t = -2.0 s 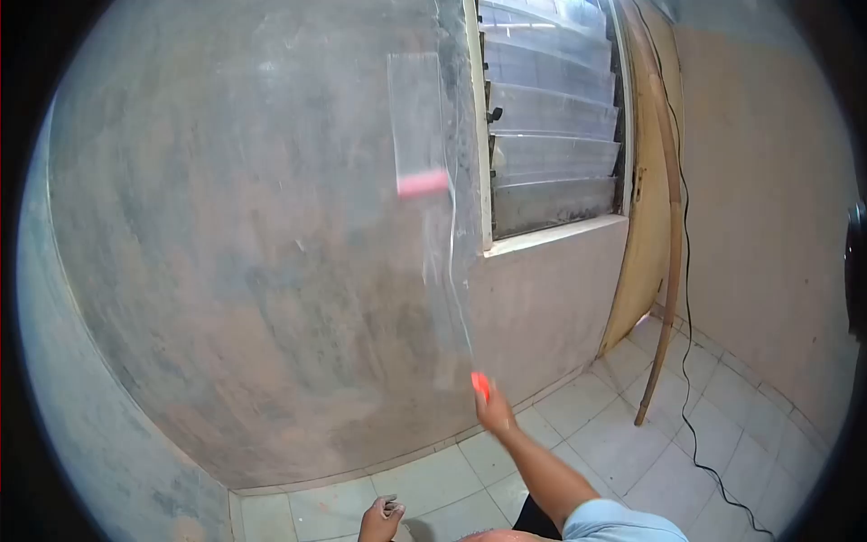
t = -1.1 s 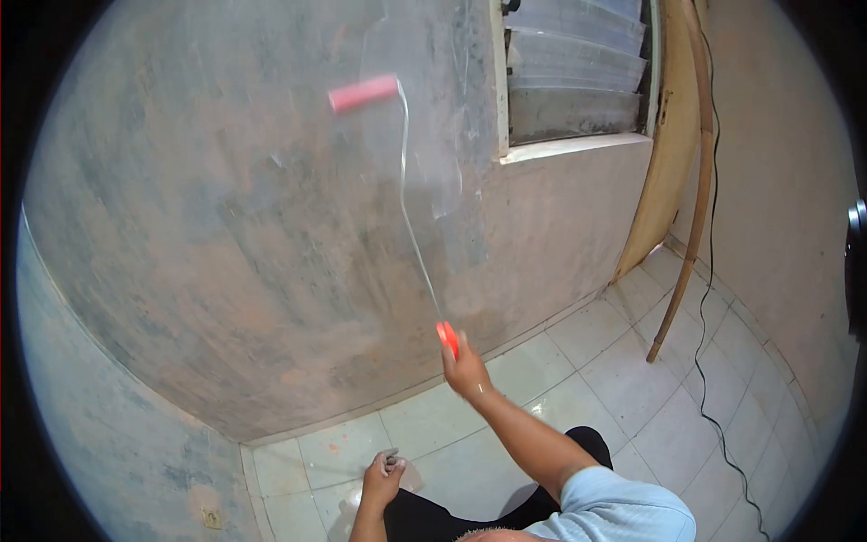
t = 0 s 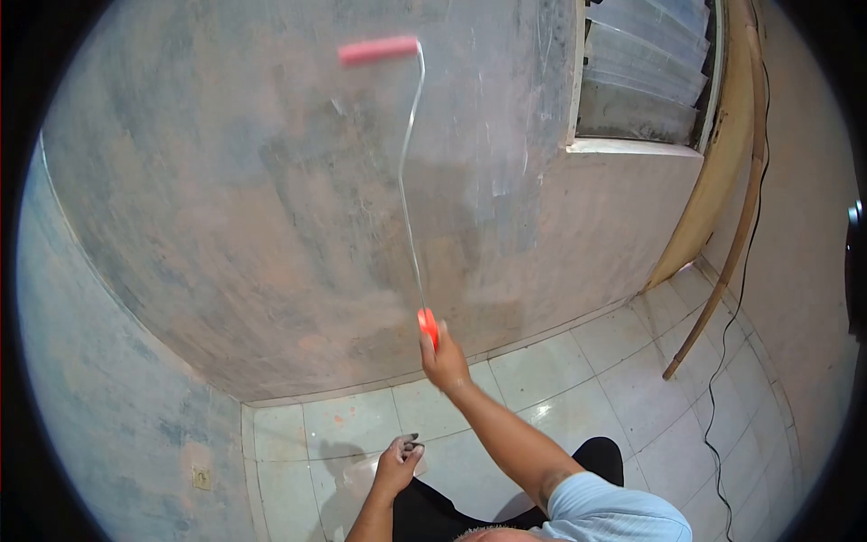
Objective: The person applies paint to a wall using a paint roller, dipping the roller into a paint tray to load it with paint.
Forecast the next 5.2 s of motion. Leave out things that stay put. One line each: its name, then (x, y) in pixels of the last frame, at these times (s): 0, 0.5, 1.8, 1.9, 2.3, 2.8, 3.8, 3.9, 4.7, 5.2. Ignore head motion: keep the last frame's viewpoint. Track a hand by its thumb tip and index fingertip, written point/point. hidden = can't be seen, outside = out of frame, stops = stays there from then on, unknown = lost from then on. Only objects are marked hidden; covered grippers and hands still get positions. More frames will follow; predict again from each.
pink paint roller with orange handle: (402, 192) (377, 207) (371, 312) (381, 339) (297, 274) (283, 257) (276, 303) (254, 263) (305, 373) (280, 368)
left hand: (422, 450)/(415, 440) (407, 455)/(403, 446) (374, 452)/(370, 444) (384, 450)/(379, 443) (342, 398)/(349, 395) (313, 382)/(326, 381) (304, 422)/(315, 428) (284, 398)/(300, 403) (337, 455)/(354, 462) (312, 450)/(327, 459)
right hand: (424, 335)/(433, 323) (402, 352)/(410, 341) (407, 420)/(412, 408) (416, 439)/(423, 430) (336, 400)/(348, 394) (309, 382)/(329, 388) (446, 440)/(453, 427) (431, 437)/(436, 422) (468, 453)/(472, 439) (473, 449)/(479, 434)

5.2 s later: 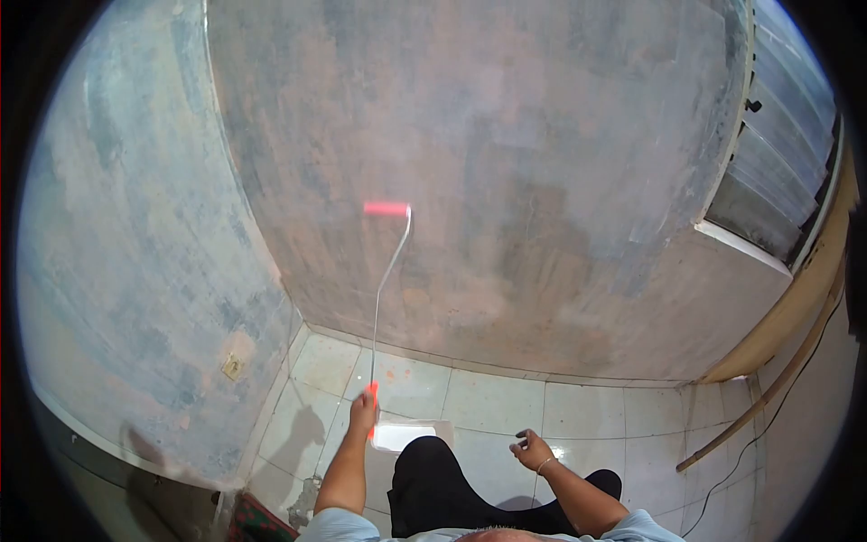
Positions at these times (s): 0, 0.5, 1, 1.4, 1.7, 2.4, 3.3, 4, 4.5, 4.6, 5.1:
pink paint roller with orange handle: (377, 305) (413, 281) (356, 261) (335, 189) (351, 299) (406, 285) (411, 332) (380, 215) (385, 304) (381, 216) (424, 314)
left hand: (368, 388)/(375, 402) (431, 373)/(446, 391) (358, 351)/(363, 363) (305, 289)/(311, 314) (329, 380)/(336, 386) (363, 376)/(362, 383) (398, 410)/(401, 413) (369, 318)/(381, 341) (361, 392)/(364, 399) (350, 327)/(352, 340) (403, 404)/(403, 416)

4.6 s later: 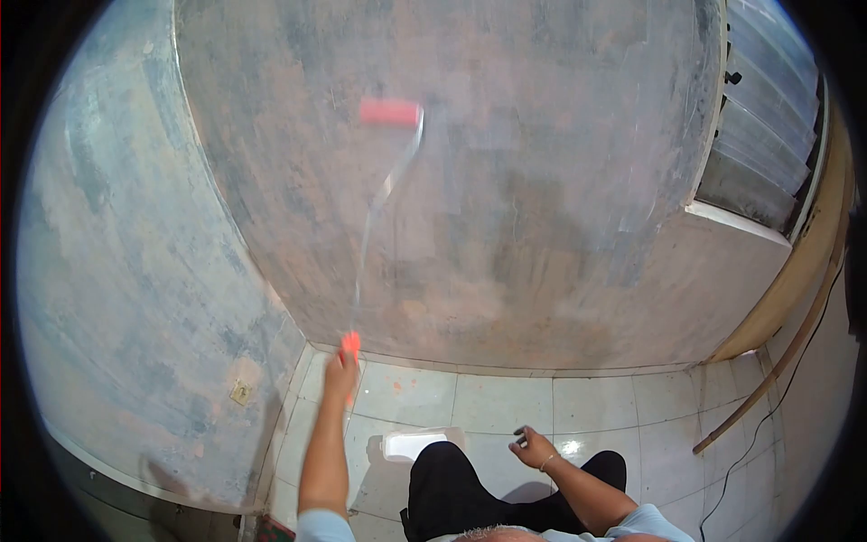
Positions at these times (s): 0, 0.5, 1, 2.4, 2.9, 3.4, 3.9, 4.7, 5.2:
pink paint roller with orange handle: (367, 233) (421, 324) (465, 276) (455, 243) (459, 280) (502, 320) (490, 208) (513, 334) (532, 249)
left hand: (348, 345)/(352, 357) (409, 415)/(411, 427) (451, 385)/(454, 396) (464, 366)/(465, 368) (477, 393)/(478, 401) (518, 418)/(513, 421) (502, 344)/(493, 354) (509, 437)/(500, 443) (531, 376)/(520, 382)
right hand: (510, 446)/(518, 434) (515, 447)/(523, 436) (487, 407)/(486, 402) (471, 391)/(477, 382) (480, 417)/(481, 412) (519, 436)/(518, 441) (505, 372)/(499, 384) (506, 453)/(496, 466) (529, 399)/(523, 407)

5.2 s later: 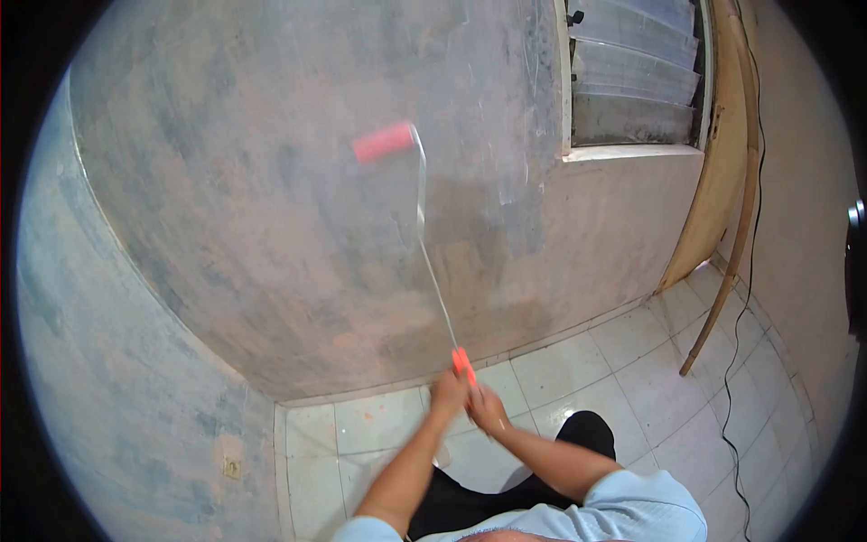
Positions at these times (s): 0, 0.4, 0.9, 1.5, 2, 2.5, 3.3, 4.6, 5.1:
pink paint roller with orange handle: (424, 251) (412, 160) (453, 229) (485, 249) (507, 301) (521, 272) (517, 236) (562, 217) (547, 183)
left hand: (464, 365)/(461, 374) (443, 285)/(435, 303) (489, 349)/(483, 352) (512, 362)/(502, 373) (532, 399)/(523, 409) (538, 378)/(525, 386) (555, 352)/(543, 364) (597, 322)/(583, 339) (598, 308)/(585, 327)
right hand: (470, 387)/(471, 396) (446, 316)/(440, 337) (493, 375)/(489, 385) (515, 383)/(507, 400) (531, 417)/(522, 433) (540, 394)/(531, 410) (554, 373)/(547, 384) (590, 344)/(583, 356) (600, 322)/(592, 337)

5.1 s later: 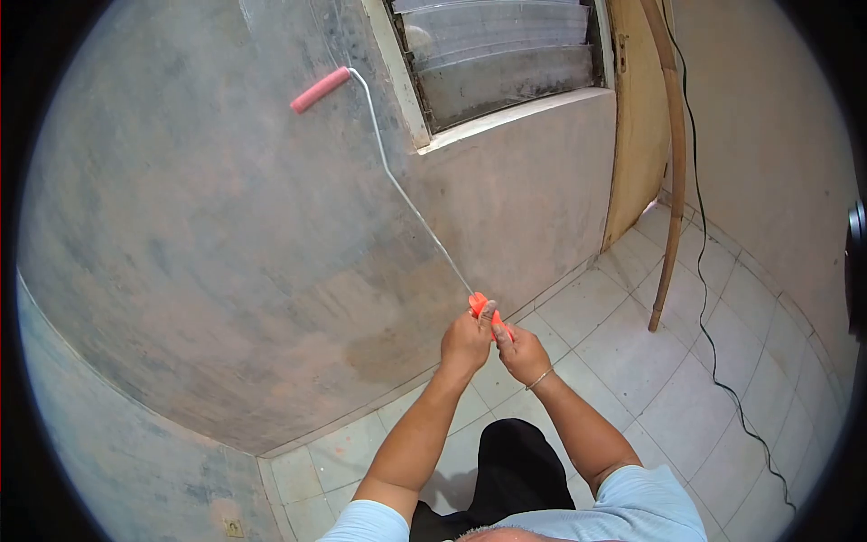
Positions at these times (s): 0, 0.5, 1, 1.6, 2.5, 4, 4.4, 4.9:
pink paint roller with orange handle: (398, 188) (409, 195) (404, 187) (409, 157) (400, 168) (297, 49) (253, 39) (244, 72)
left hand: (494, 313)/(491, 333) (482, 324)/(478, 340) (472, 316)/(465, 333) (455, 279)/(452, 296) (475, 299)/(464, 341) (242, 534)/(234, 530) outside outside
right hand: (499, 328)/(500, 344) (488, 343)/(488, 364) (476, 339)/(477, 362) (458, 308)/(459, 339) (474, 333)/(478, 372) (381, 150)/(410, 204) (291, 143)/(322, 191) (281, 208)/(307, 242)

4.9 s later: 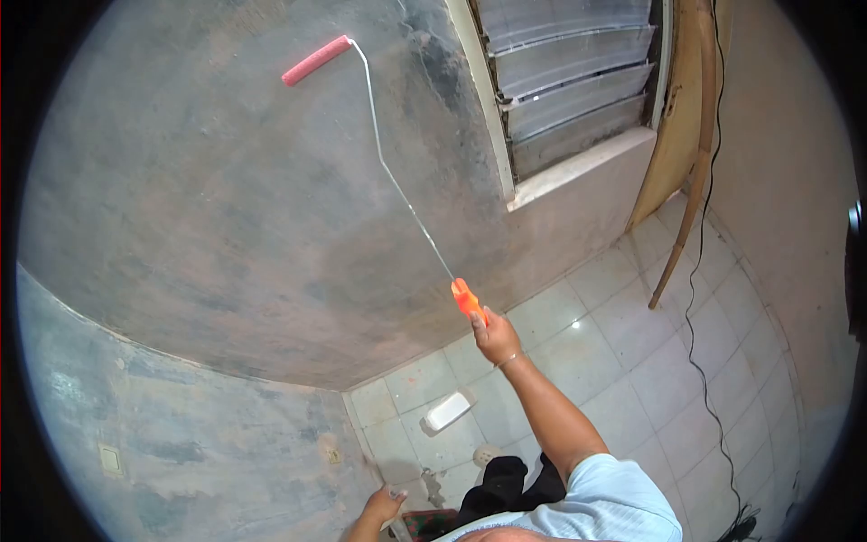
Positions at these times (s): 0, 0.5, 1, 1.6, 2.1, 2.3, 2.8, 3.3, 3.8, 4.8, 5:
pink paint roller with orange handle: (392, 178) (388, 199) (468, 295) (466, 306) (514, 389) (508, 411) (540, 474) (555, 505) (460, 466) (419, 426) (417, 424)
left hand: (407, 493)/(391, 492) (388, 494)/(369, 486) (379, 496)/(366, 493) (402, 487)/(391, 485) (391, 505)/(376, 505) (389, 497)/(381, 502) outside outside outside outside outside
right hand: (477, 317)/(481, 322) (467, 327)/(472, 326) (513, 393)/(518, 395) (517, 394)/(522, 397) (541, 448)/(548, 462) (540, 468)/(551, 475) (591, 507)/(606, 491) (607, 524)/(618, 513) (508, 492)/(506, 477) (436, 447)/(440, 446) (432, 443)/(437, 443)

